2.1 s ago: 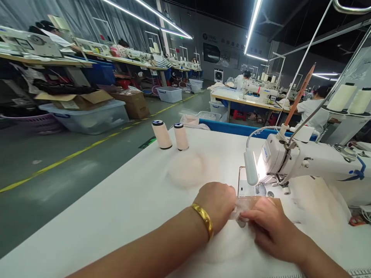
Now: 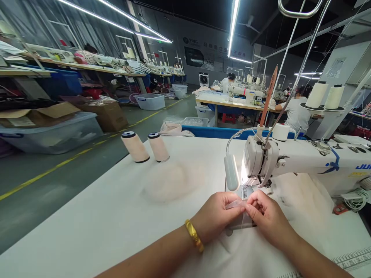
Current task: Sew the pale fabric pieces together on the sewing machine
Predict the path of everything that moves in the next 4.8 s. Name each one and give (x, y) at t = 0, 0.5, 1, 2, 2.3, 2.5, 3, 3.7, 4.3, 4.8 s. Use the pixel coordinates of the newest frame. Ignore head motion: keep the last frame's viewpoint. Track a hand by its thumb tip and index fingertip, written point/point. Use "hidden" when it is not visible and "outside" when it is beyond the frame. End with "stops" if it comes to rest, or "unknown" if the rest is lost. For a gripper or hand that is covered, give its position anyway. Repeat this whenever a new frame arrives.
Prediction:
sheer pale fabric piece: (239, 220) (237, 221) (239, 222) (241, 228) (245, 225) (245, 223) (244, 215) (245, 210) (244, 202) (246, 208)
left hand: (247, 209)/(239, 220) (247, 213)/(239, 213) (249, 214)/(245, 210) (236, 206)/(240, 207) (240, 209)/(241, 221) (240, 209)/(240, 221) (241, 207)/(238, 216) (239, 206)/(236, 213) (234, 209)/(240, 209) (234, 217)/(234, 228)
right hand: (245, 205)/(247, 211) (247, 209)/(249, 216) (248, 211)/(250, 216) (250, 205)/(253, 213) (250, 204)/(250, 211) (251, 205)/(249, 214) (253, 203)/(246, 204) (257, 203)/(247, 203) (252, 206)/(251, 215) (256, 212)/(260, 224)

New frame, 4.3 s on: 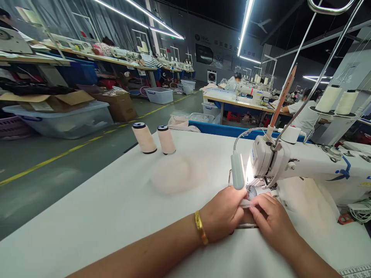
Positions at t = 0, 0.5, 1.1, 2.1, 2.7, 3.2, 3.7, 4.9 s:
sheer pale fabric piece: (247, 202) (248, 208) (248, 203) (248, 201) (247, 199) (250, 211) (249, 209) (248, 206)
left hand: (237, 208)/(242, 208) (235, 216)/(235, 227) (235, 211)/(234, 221) (237, 202)/(234, 215) unknown
right hand: (254, 207)/(253, 216) (258, 213)/(262, 226) (260, 208)/(259, 220) (259, 205)/(256, 216) (259, 202)/(248, 202) (265, 205)/(255, 209) (262, 212)/(254, 221) (262, 214)/(251, 218)

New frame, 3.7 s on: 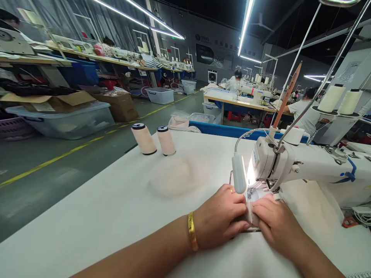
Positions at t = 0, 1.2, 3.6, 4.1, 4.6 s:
sheer pale fabric piece: (251, 212) (250, 208) (219, 210) (181, 198) (183, 175)
left hand: (248, 226)/(244, 221) (246, 222)/(241, 221) (205, 210)/(212, 212) unknown
right hand: (264, 215)/(256, 224) (264, 217)/(253, 221) (232, 243)/(221, 219) (184, 197)/(204, 200) (202, 159)/(208, 155)

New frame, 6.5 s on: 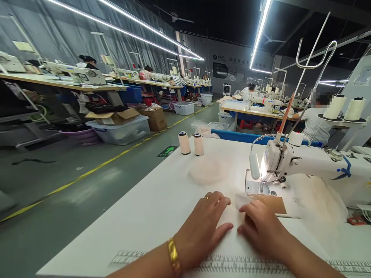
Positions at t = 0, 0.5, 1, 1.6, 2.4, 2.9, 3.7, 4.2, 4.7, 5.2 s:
sheer pale fabric piece: (239, 212) (241, 213) (248, 214) (265, 223) (266, 213) (263, 212) (260, 213) (261, 214) stops
left hand: (226, 223)/(230, 210) (225, 232)/(230, 208) (230, 245)/(238, 208) (251, 206)/(248, 203) unknown
right hand: (246, 223)/(243, 218) (255, 219)/(256, 224) (254, 227)/(255, 221) (269, 225)/(273, 230) (263, 198)/(270, 199) (269, 202)/(272, 203) (258, 198)/(260, 200) (262, 197)/(264, 205) stops

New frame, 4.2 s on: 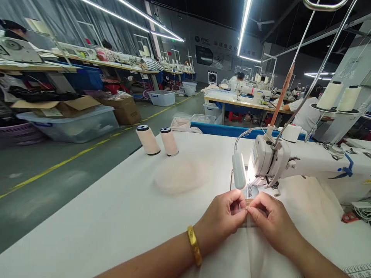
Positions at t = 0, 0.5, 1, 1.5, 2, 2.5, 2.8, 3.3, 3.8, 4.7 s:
left hand: (247, 213)/(242, 214) (249, 213)/(242, 216) (249, 215)/(247, 210) (251, 213)/(241, 215) (249, 212)/(244, 216) (251, 210)/(245, 207) (250, 210)/(245, 208) (249, 207)/(250, 214) (251, 211)/(244, 214) (251, 213)/(246, 212)
right hand: (250, 207)/(254, 217) (251, 208)/(255, 218) (250, 208)/(253, 219) (250, 210)/(253, 218) (248, 208)/(249, 212) (249, 206)/(249, 208) (251, 205)/(253, 207) (249, 204)/(252, 210) (250, 206)/(252, 213) (251, 209)/(253, 216)

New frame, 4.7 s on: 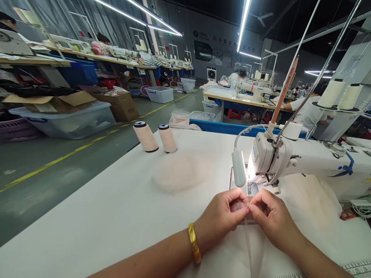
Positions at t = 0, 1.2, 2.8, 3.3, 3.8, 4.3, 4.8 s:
sheer pale fabric piece: (248, 229) (248, 230) (253, 216) (250, 217) (252, 225) (251, 220) (253, 219)
left hand: (250, 210)/(246, 210) (249, 213)/(240, 211) (250, 212)/(246, 210) (249, 212)/(243, 219) (246, 208)/(250, 211) stops
right hand: (251, 206)/(253, 214) (250, 207)/(254, 215) (253, 208)/(258, 216) (253, 199)/(256, 208) (261, 202)/(254, 209) (261, 199)/(251, 199) (263, 200)/(253, 201)

